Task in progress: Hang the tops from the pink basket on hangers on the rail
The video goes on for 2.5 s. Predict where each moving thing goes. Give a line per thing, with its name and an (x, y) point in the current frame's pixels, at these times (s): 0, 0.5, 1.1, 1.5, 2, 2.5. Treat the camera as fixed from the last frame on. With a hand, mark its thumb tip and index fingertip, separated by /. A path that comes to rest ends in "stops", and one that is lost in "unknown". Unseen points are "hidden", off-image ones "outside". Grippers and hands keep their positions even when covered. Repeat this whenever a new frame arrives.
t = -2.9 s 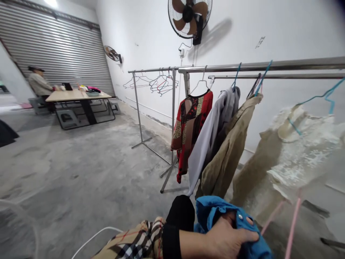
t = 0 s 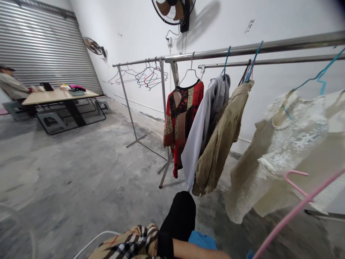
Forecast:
blue ruffled blouse: hidden (235, 254) (269, 234) (277, 225) (251, 216) (257, 241)

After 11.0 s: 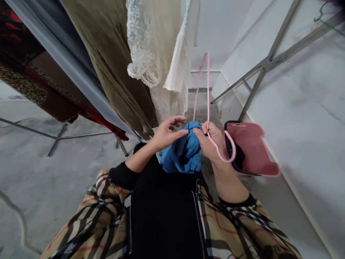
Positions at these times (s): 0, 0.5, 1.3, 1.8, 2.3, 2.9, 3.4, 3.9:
blue ruffled blouse: (182, 151) (188, 144) (173, 145) (182, 152) (177, 148) (177, 141) (171, 140) (159, 145)
pink wire hanger: (221, 124) (226, 120) (199, 154) (204, 138) (201, 123) (168, 118) (154, 110) (150, 116)
left hand: (189, 133)/(186, 122) (172, 128)/(175, 130) (182, 123)/(180, 131) (186, 136)/(190, 130) (179, 125)/(184, 118) (151, 120)/(155, 115) (136, 117)/(138, 110) (127, 119)/(128, 115)

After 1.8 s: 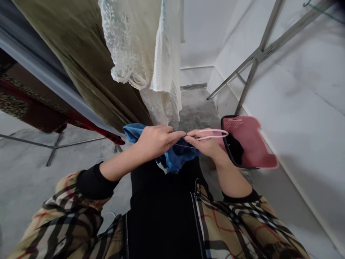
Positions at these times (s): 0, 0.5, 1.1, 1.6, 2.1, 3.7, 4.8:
blue ruffled blouse: (175, 155) (170, 150) (169, 144) (162, 144) (151, 149) (157, 146) (169, 144)
pink wire hanger: (197, 138) (190, 124) (158, 120) (142, 114) (139, 120) (142, 132) (173, 112)
left hand: (178, 138)/(182, 132) (167, 128)/(173, 120) (139, 125)/(142, 119) (122, 124)/(124, 116) (113, 126)/(115, 121) (124, 141)/(128, 137) (154, 110)/(157, 107)
right hand: (186, 136)/(186, 139) (179, 143)/(182, 138) (208, 130)/(205, 128) (212, 128)/(207, 124) (198, 126)/(195, 121) unknown

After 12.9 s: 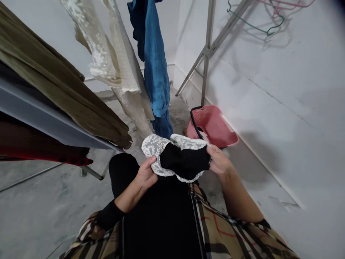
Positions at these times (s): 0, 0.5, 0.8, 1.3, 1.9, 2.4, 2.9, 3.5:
black top with white lace: (178, 158) (167, 165) (164, 168) (182, 160) (172, 150) (170, 147) (171, 148) (167, 149)
left hand: (157, 157)/(163, 152) (152, 175)/(154, 166) unknown
right hand: (200, 144)/(190, 145) (188, 154)/(184, 146) (177, 163)/(175, 164) (195, 149)/(192, 149) (184, 152)/(184, 143) (176, 161)/(183, 152) (197, 135)/(193, 135) (184, 145)/(179, 135)

